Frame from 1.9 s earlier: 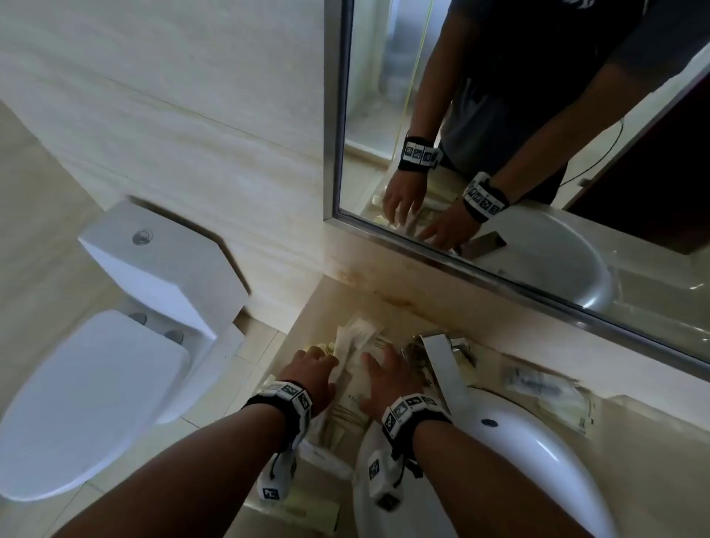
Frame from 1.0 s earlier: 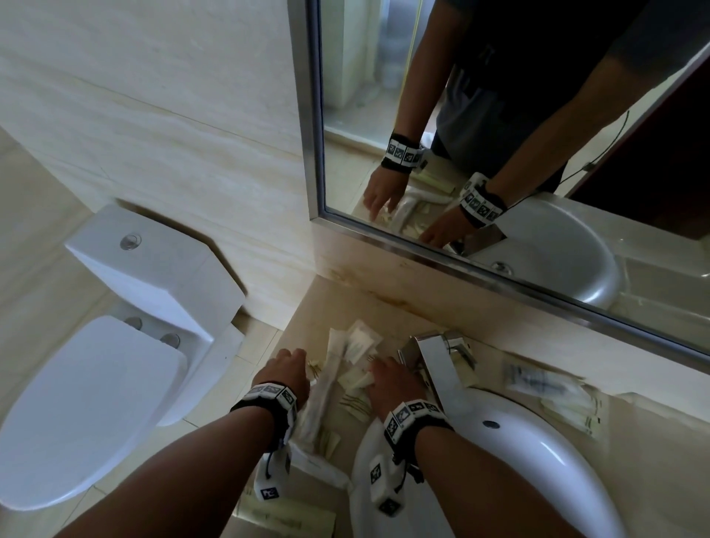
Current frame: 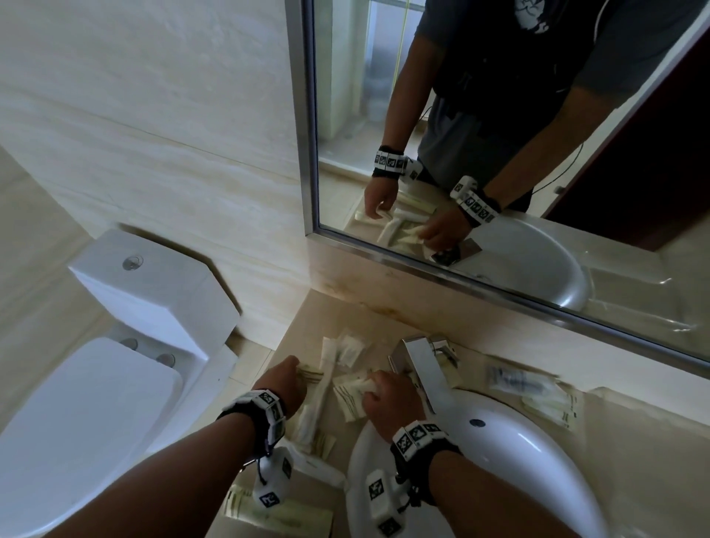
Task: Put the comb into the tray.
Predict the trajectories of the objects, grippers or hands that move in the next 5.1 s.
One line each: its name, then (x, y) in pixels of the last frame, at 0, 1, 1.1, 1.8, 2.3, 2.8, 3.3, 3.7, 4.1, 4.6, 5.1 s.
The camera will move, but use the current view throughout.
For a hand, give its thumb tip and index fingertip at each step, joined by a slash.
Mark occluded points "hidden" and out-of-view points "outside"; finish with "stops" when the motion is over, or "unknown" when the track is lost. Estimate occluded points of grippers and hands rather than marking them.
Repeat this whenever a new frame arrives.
small cream striped sachets: (309, 374) (432, 453) (456, 470) outside outside outside outside outside outside outside outside
left hand: (299, 375)/(298, 361) (402, 450)/(411, 426) (411, 459)/(424, 420) (556, 531)/(544, 497) (680, 531)/outside outside outside outside outside outside outside
right hand: (369, 392)/(369, 385) (428, 430)/(433, 397) (455, 446)/(460, 390) (568, 519)/(567, 493) outside/(641, 515) outside outside outside outside outside outside

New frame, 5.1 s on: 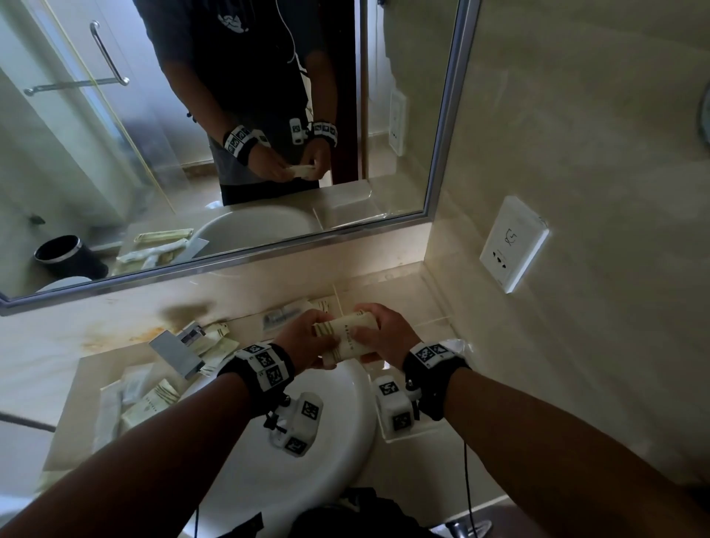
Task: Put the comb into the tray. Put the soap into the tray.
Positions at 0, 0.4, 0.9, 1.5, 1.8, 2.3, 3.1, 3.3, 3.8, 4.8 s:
small cream striped sachets: (348, 335) (362, 342) (407, 374) (389, 364) (387, 365) (376, 365) hidden hidden hidden hidden
bunch of pale yellow sachets: (315, 313) (315, 313) (315, 313) (315, 313) (315, 313) (315, 313) (315, 313) (303, 319) (305, 321) (287, 325)
left hand: (337, 338)/(334, 325) (340, 350)/(349, 332) (328, 349)/(331, 344) (318, 336)/(324, 333) (317, 342)/(324, 338) (304, 347)/(311, 345) (288, 342)/(284, 332) (279, 339)/(276, 333) (255, 336)/(255, 333) (240, 350)/(237, 341)
right hand: (352, 330)/(356, 307) (370, 323)/(367, 322) (420, 360)/(420, 365) (393, 355)/(405, 346) (397, 378)/(403, 370) (387, 374)/(381, 374) (306, 318)/(317, 301) (309, 318)/(319, 301) (305, 328)/(317, 310) (284, 330)/(291, 326)

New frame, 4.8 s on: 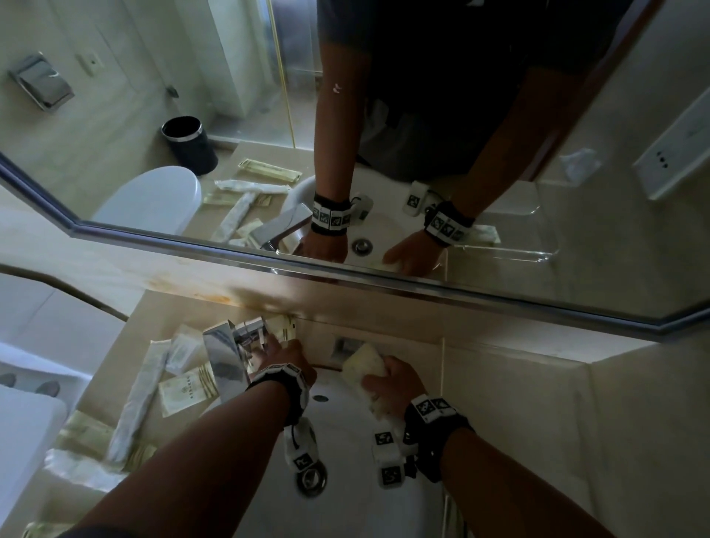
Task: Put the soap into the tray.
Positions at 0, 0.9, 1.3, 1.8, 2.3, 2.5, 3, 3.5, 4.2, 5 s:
bunch of pale yellow sachets: (365, 369) (370, 371) (372, 373) (381, 363) (364, 372) (370, 397) (379, 470) outside (448, 527) outside
left hand: (300, 373)/(301, 353) (295, 377)/(297, 356) (299, 359)/(302, 336) (306, 353)/(311, 336) (333, 370)/(342, 353) (344, 393)/(353, 368) (358, 450)/(359, 449) (403, 518)/(422, 510) (468, 536)/(462, 512) outside/(494, 523)
right hand: (360, 381)/(368, 368) (367, 376)/(375, 366) (369, 379)/(379, 371) (379, 369)/(388, 358) (363, 390)/(372, 368) (365, 406)/(373, 383) (373, 488)/(388, 442) outside/(437, 510) outside/(450, 485) outside/(506, 508)

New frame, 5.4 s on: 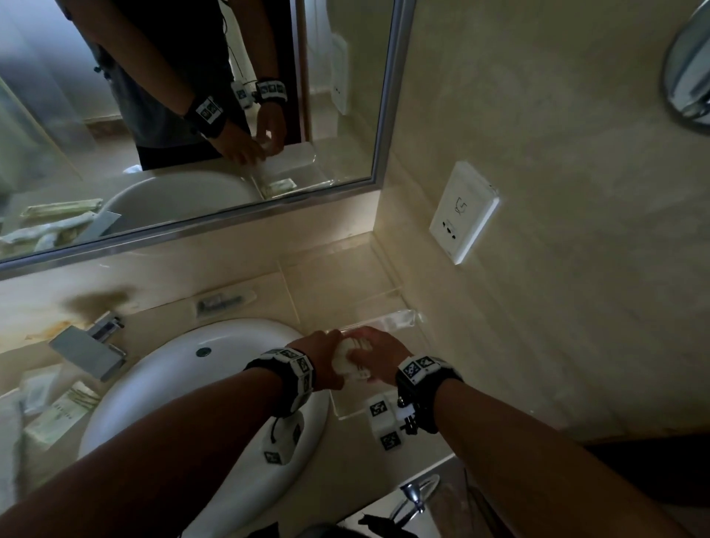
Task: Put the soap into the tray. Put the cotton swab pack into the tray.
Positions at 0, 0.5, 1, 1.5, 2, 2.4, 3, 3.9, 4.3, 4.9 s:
bunch of pale yellow sachets: (351, 358) (386, 368) (379, 357) (375, 360) (370, 360) (367, 356) (400, 328) stops
left hand: (347, 382)/(340, 338) (349, 374)/(345, 348) (354, 375)/(351, 365) (346, 380)/(351, 363) (344, 381)/(350, 357) (343, 374)/(348, 349) (282, 376)/(284, 353) (40, 504)/(46, 475) outside outside
right hand: (349, 354)/(344, 335) (397, 339)/(394, 334) (407, 334)/(398, 321) (387, 334)/(398, 318) (380, 362)/(370, 340) (381, 363)/(371, 336) (346, 354)/(338, 323) (116, 441)/(103, 420) (64, 459)/(55, 442) (44, 442)/(33, 412)

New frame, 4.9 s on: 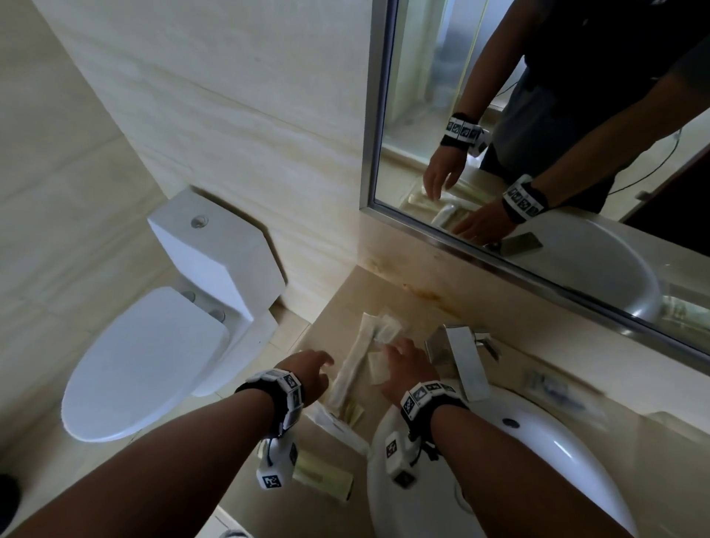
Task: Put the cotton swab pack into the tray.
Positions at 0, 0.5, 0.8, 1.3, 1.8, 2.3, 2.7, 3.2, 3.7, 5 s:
translucent cotton swab pack with cream sachet: (383, 355) (384, 332) (386, 343) (395, 364) (391, 375) (436, 378) (473, 403) (568, 456) outside outside
left hand: (324, 372)/(332, 358) (351, 365)/(357, 356) (354, 375)/(360, 364) (350, 394)/(345, 395) (381, 380)/(385, 379) (414, 394)/(413, 404) (475, 428)/(485, 430) (614, 496)/(584, 492) outside/(673, 534) outside
right hand: (382, 385)/(384, 350) (385, 367)/(378, 338) (385, 368)/(386, 350) (396, 371)/(393, 365) (394, 383)/(401, 385) (438, 384)/(440, 383) (493, 425)/(484, 394) (588, 529)/(600, 461) outside outside

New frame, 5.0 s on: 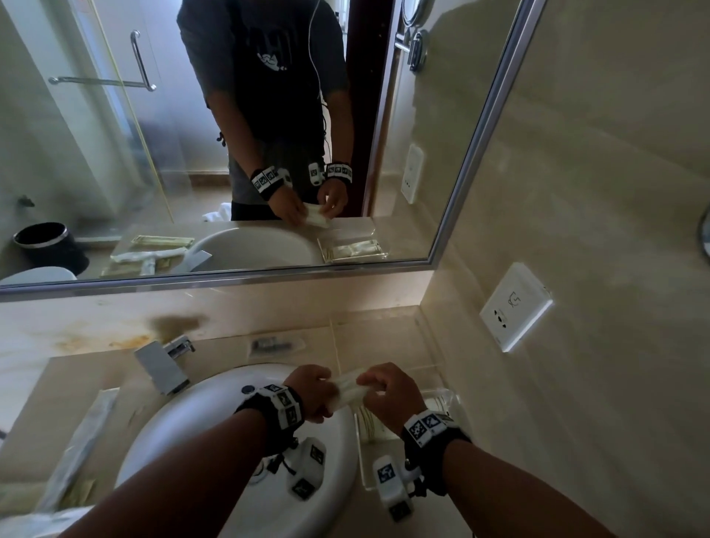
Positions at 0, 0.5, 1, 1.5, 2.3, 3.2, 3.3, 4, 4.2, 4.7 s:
translucent cotton swab pack with cream sachet: (352, 389) (376, 403) (393, 413) (388, 412) (392, 417) hidden hidden hidden hidden hidden
clear packet with dark item: (276, 345) (276, 345) (276, 345) (276, 345) (276, 345) (276, 345) (276, 345) (265, 351) (266, 359) (291, 354)
left hand: (335, 389)/(335, 380) (356, 394)/(366, 383) (357, 407)/(362, 401) (368, 428)/(375, 417) (369, 442)/(378, 427) (269, 371)/(265, 358) (265, 369)/(262, 357) (262, 362)/(242, 343) (267, 361)/(259, 351) (287, 352)/(285, 359)
right hand: (366, 396)/(357, 384) (388, 399)/(389, 381) (419, 414)/(411, 395) (401, 410)/(403, 388) (397, 439)/(393, 429) (287, 374)/(287, 358) (283, 362)/(285, 343) (280, 350)/(281, 350) (275, 355)/(277, 359) (314, 359)/(326, 334)

